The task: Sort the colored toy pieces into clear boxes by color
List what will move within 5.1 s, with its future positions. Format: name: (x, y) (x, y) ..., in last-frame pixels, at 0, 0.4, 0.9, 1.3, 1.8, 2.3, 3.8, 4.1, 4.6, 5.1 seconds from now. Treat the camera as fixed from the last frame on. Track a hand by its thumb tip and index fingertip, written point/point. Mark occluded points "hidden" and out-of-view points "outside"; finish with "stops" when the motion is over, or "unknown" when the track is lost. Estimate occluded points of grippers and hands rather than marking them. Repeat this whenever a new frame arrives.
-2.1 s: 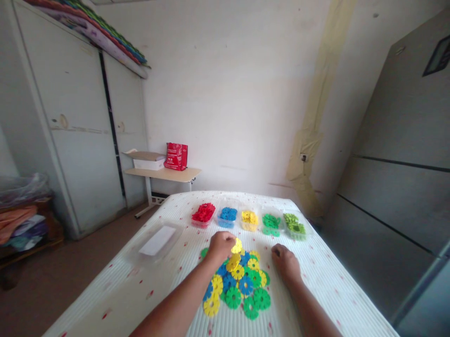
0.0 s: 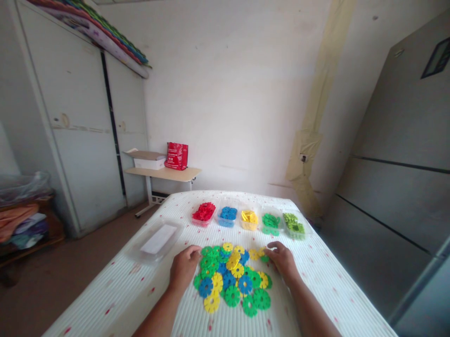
green flower disc: (265, 258) (272, 267) (258, 274) (265, 268) (266, 258) (267, 255) hidden hidden hidden hidden
green flower disc: (254, 279) (254, 279) (254, 280) (264, 270) (264, 262) (267, 255) hidden hidden hidden hidden
yellow flower disc: (233, 260) (233, 260) (233, 260) (233, 260) (233, 260) (233, 260) (233, 260) (234, 262) (235, 257) (230, 250)
left hand: (197, 251)/(201, 251) (197, 252)/(201, 251) (197, 252)/(201, 251) (197, 252)/(201, 251) (197, 252)/(201, 252) (197, 252)/(202, 251) (208, 253)/(213, 250) (239, 276)/(240, 258) (234, 259)/(239, 255) (226, 250)/(232, 247)
right hand: (265, 249)/(267, 249) (274, 267)/(270, 259) (266, 284)/(259, 280) (268, 268)/(270, 267) (268, 256)/(270, 260) (270, 259)/(272, 253) (276, 253)/(273, 254) stops

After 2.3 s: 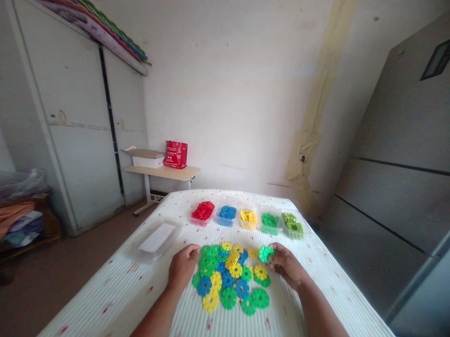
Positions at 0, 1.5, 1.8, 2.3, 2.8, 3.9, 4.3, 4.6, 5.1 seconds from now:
yellow flower disc: (231, 259) (231, 259) (233, 261) (233, 256) (229, 249) hidden hidden hidden hidden
green flower disc: hidden hidden hidden hidden hidden (217, 249) (217, 249) (218, 248) (225, 241)
left hand: (196, 251)/(201, 250) (207, 252)/(212, 248) (237, 275)/(239, 257) (233, 257)/(238, 254) (225, 249)/(231, 246) (188, 248)/(193, 246) stops
right hand: (269, 258)/(271, 252) (275, 253)/(272, 253) (274, 253)/(272, 255) (275, 254)/(272, 255) (274, 254)/(271, 255) (260, 250)/(257, 249) (234, 251)/(232, 242) (230, 251)/(220, 243) (226, 243)/(224, 242)

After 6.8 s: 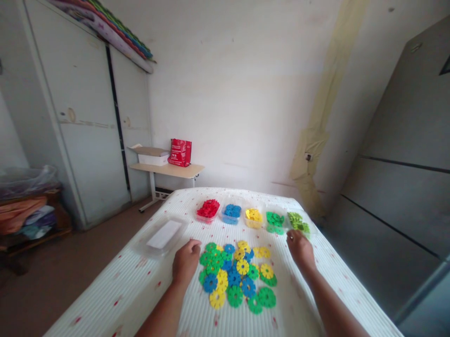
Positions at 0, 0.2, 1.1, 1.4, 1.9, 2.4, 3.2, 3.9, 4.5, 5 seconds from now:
green flower disc: (271, 279) (271, 279) (271, 279) (271, 279) (271, 279) (271, 279) (271, 279) (271, 279) (267, 277) (274, 258)
left hand: (196, 246)/(201, 244) (196, 246)/(201, 244) (207, 249)/(211, 249) (207, 249)/(211, 249) (206, 249)/(211, 250) (207, 249)/(212, 250) (203, 251)/(206, 242) (201, 252)/(207, 245) stops
right hand: (290, 239)/(285, 239) (291, 253)/(287, 255) (292, 255)/(288, 254) (292, 255)/(288, 254) (292, 255)/(288, 254) (292, 255)/(287, 254) (291, 255)/(288, 255) (275, 266)/(272, 269) (273, 277)/(271, 272) (277, 258)/(280, 256)

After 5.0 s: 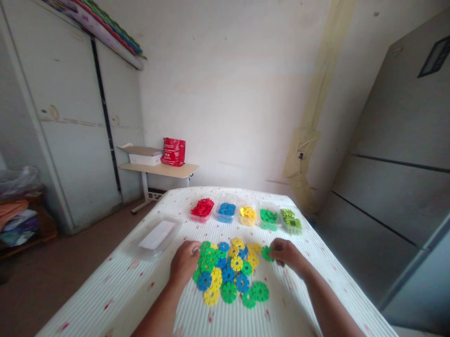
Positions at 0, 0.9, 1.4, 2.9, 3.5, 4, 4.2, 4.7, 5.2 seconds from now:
yellow flower disc: (236, 263) (236, 263) (236, 260) (243, 214) hidden hidden hidden hidden hidden
yellow flower disc: hidden hidden hidden hidden (259, 249) (259, 249) (259, 249) (259, 248) (260, 238)
left hand: (196, 250)/(201, 246) (227, 254)/(230, 250) (239, 266)/(239, 253) (246, 212)/(242, 214) (198, 242)/(202, 240) (189, 246)/(193, 245) stops
right hand: (270, 253)/(273, 251) (281, 247)/(278, 248) (281, 247)/(278, 248) (281, 248)/(278, 249) (279, 248)/(275, 248) (237, 239)/(242, 241) (237, 238)/(237, 237) (264, 248)/(258, 241) (261, 237)/(260, 234)

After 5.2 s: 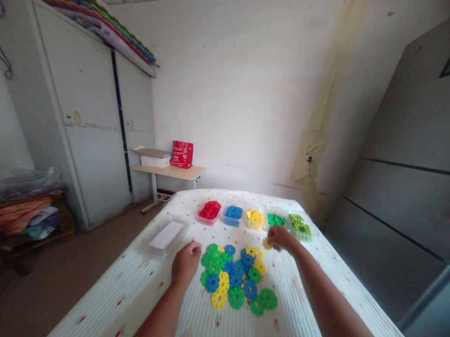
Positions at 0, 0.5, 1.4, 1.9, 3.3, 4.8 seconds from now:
left hand: (198, 248)/(201, 249) (203, 248)/(207, 247) (243, 258)/(251, 254) (244, 259)/(250, 253) (210, 245)/(214, 242) (215, 274)/(227, 259)
right hand: (269, 242)/(268, 239) (280, 249)/(277, 252) (279, 252)/(276, 254) stops

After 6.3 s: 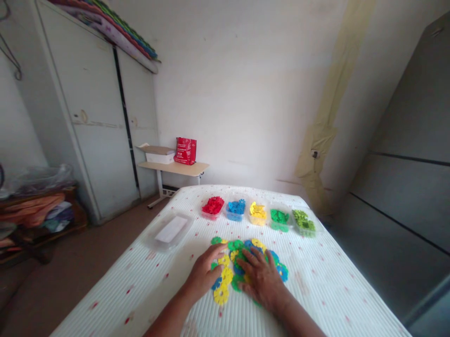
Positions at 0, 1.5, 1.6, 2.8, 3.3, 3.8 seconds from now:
blue flower disc: (217, 282) (213, 268) (212, 267) (221, 263) (238, 272) (243, 280)
blue flower disc: (283, 271) (283, 271) (283, 271) (281, 271) (281, 262) (244, 279)
left hand: (220, 268)/(227, 246) (205, 275)/(213, 264) (205, 275)/(211, 265) (217, 264)/(222, 257) (232, 274)/(234, 271) (237, 281)/(239, 282)
right hand: (241, 286)/(237, 260) (278, 257)/(275, 254) (279, 258)/(275, 255) (285, 276)/(286, 273) (282, 265)/(279, 269) (254, 286)/(246, 288)

